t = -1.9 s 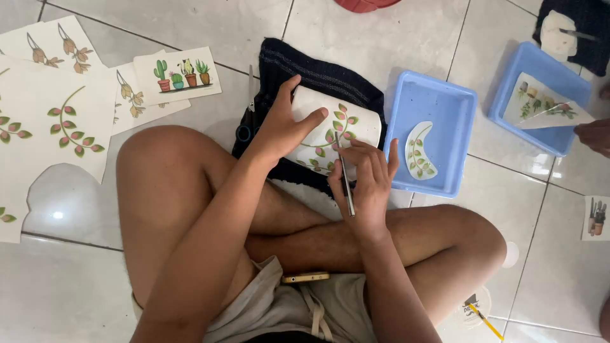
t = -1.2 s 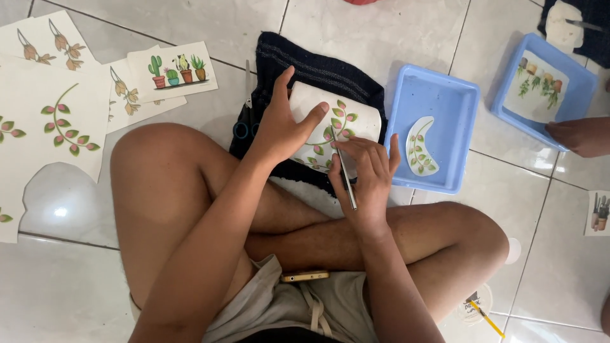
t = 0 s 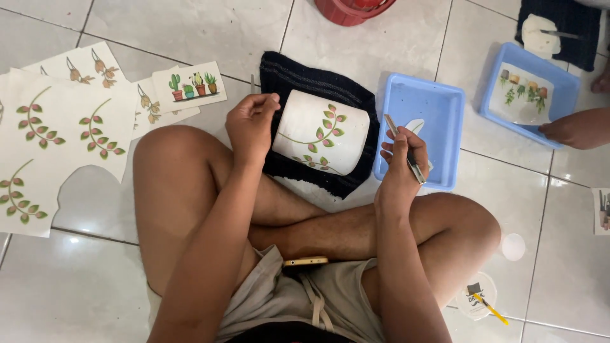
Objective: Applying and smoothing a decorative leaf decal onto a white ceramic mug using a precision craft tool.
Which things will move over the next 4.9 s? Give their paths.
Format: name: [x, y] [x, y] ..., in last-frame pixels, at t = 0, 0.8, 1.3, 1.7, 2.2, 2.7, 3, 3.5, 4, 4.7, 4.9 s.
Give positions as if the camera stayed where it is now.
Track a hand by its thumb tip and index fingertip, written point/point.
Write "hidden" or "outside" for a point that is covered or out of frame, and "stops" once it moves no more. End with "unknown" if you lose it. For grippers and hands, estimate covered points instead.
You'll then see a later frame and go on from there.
white ceramic mug with leaf decal: [321, 132] [321, 132] [321, 132] [338, 139] [332, 142] [325, 135] [327, 132] [327, 132] [327, 132] [337, 144] [341, 152]
silver and black craft knife: [405, 150] [403, 136] [403, 137] [403, 140] [415, 167] [407, 161] [409, 158] [411, 157] [410, 157] [418, 157] [435, 159]
left hand: [277, 96]/[277, 99] outside outside [314, 109]/[317, 132] [316, 116]/[308, 143] [286, 91]/[307, 106] [281, 65]/[292, 62] outside outside [324, 113]/[312, 129] [335, 139]/[315, 144]
right hand: [404, 136]/[400, 130] [402, 121]/[396, 118] [401, 123]/[399, 119] [400, 125]/[398, 119] [407, 152]/[411, 145] [402, 147]/[398, 143] [406, 143]/[400, 140] [406, 142]/[400, 139] [406, 144]/[399, 139] [416, 142]/[412, 136] [433, 147]/[428, 139]

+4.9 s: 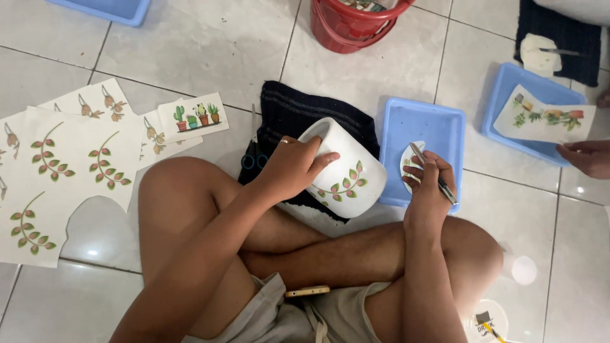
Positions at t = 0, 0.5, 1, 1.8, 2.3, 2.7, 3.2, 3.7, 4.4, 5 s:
white ceramic mug with leaf decal: [341, 169] [335, 165] [334, 154] [334, 150] [334, 150] [334, 151] [333, 152] stops
silver and black craft knife: [434, 173] [409, 176] [353, 172] [339, 174] [332, 178] [347, 175] [348, 176] [360, 168] [368, 164] [372, 157]
left hand: [334, 156]/[315, 162] [341, 164]/[321, 148] [326, 142]/[311, 134] [326, 140]/[311, 133] [327, 140]/[312, 133] [326, 140]/[311, 133] [325, 143]/[311, 134] stops
right hand: [430, 162]/[426, 154] [405, 162]/[406, 155] [343, 163]/[342, 153] [332, 162]/[330, 154] [328, 167]/[328, 159] [337, 167]/[336, 157] [338, 168]/[336, 157] [344, 164]/[341, 153] [353, 163]/[350, 152] [357, 161]/[354, 148]

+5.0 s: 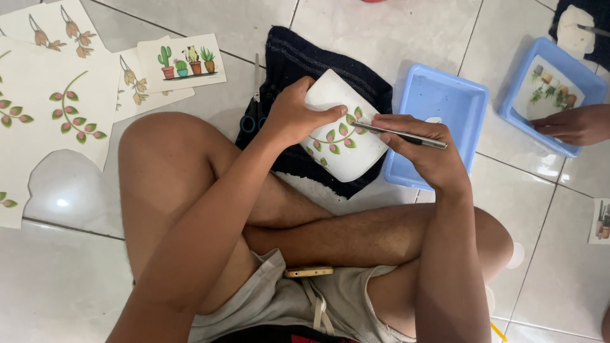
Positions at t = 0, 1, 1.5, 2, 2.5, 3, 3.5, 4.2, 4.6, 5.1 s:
white ceramic mug with leaf decal: [343, 124] [345, 125] [343, 124] [344, 123] [346, 128] [350, 134] [347, 121] [355, 132] [352, 124] [355, 134]
silver and black craft knife: [399, 134] [403, 130] [404, 129] [402, 133] [402, 141] [442, 135] [408, 129] [459, 112] [419, 127] [481, 107]
left hand: [342, 113]/[323, 101] [343, 115]/[324, 104] [344, 115]/[324, 103] [341, 113]/[327, 100] [341, 132]/[334, 106] [345, 146]/[339, 117] [343, 117]/[330, 93] [358, 149]/[351, 117] [348, 125]/[338, 97] [360, 154]/[353, 120]
right hand: [382, 137]/[380, 122] [387, 136]/[384, 122] [389, 135]/[386, 123] [384, 133]/[384, 118] [385, 145]/[381, 134] [427, 131]/[423, 123] [390, 131]/[389, 121] [453, 102]/[450, 97] [399, 126]/[402, 118] [481, 103]/[478, 92]

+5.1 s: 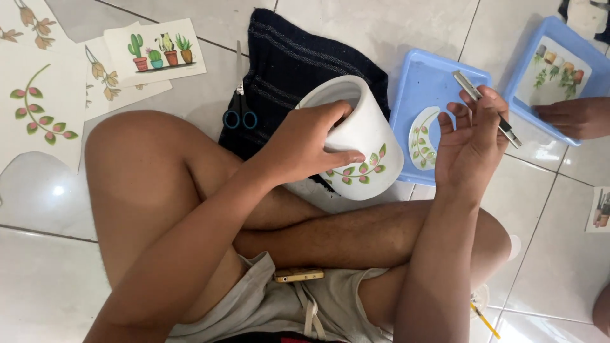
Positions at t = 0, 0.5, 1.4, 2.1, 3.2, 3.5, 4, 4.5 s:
white ceramic mug with leaf decal: [350, 138] [350, 130] [347, 132] [347, 150] [342, 128] [343, 123] stops
silver and black craft knife: [487, 109] [474, 109] [460, 130] hidden [394, 160] [389, 151] stops
left hand: [355, 160]/[348, 122] [354, 137]/[336, 115] [337, 146]/[340, 100] [346, 165]/[351, 114] [337, 127]/[333, 88] [337, 127]/[338, 87] [337, 124]/[339, 87] [336, 129]/[337, 88]
right hand: [488, 105]/[485, 92] [472, 104]/[469, 92] [452, 121]/[440, 113] outside [376, 148]/[374, 136] [373, 142]/[371, 131] [372, 142]/[370, 132] [371, 143]/[371, 136]

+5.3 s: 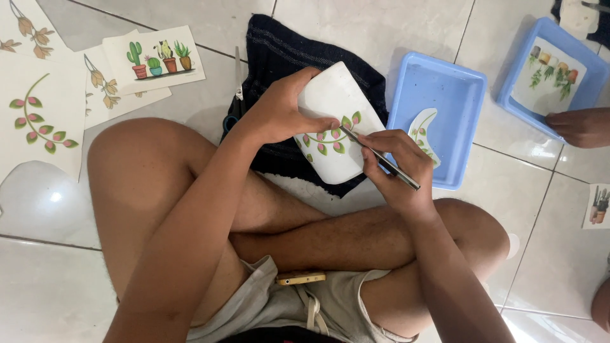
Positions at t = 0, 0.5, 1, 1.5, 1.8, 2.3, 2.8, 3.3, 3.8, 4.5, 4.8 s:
silver and black craft knife: [379, 157] [371, 170] [345, 179] [337, 185] [337, 186] [416, 137] [399, 132] [396, 131] [400, 125] [401, 119] [399, 117]
left hand: [334, 130]/[329, 87] [331, 128]/[328, 85] [330, 126]/[327, 83] [330, 127]/[324, 85] [329, 127]/[324, 83] [331, 138]/[322, 94] [330, 145]/[320, 80] stops
right hand: [364, 148]/[364, 143] [354, 161]/[361, 152] [340, 165]/[344, 159] [334, 171]/[338, 162] [334, 173]/[336, 164] [386, 139]/[388, 136] [367, 138]/[378, 133] [364, 139]/[374, 134] [369, 135]/[379, 126] [373, 129]/[385, 117] [374, 129]/[386, 115]

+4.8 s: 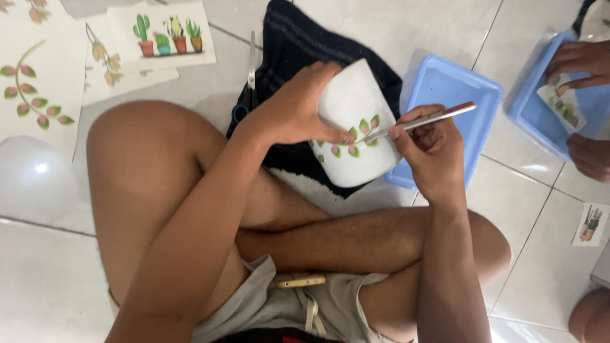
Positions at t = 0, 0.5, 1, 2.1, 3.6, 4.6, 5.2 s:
white ceramic mug with leaf decal: [356, 123] [354, 123] [356, 124] [326, 126] [335, 142] stops
silver and black craft knife: [421, 122] [421, 118] [424, 118] [429, 166] [389, 143] stops
left hand: [345, 145]/[341, 76] [343, 143]/[339, 80] [344, 144]/[339, 82] [308, 57]/[316, 76] [335, 138]/[354, 110] [328, 133]/[347, 124] [327, 131]/[346, 124]
right hand: [394, 132]/[407, 119] [395, 128]/[406, 114] [399, 126]/[408, 116] [419, 150]/[408, 147] [376, 131]/[369, 133] [376, 136]/[367, 137] [378, 135]/[369, 137]

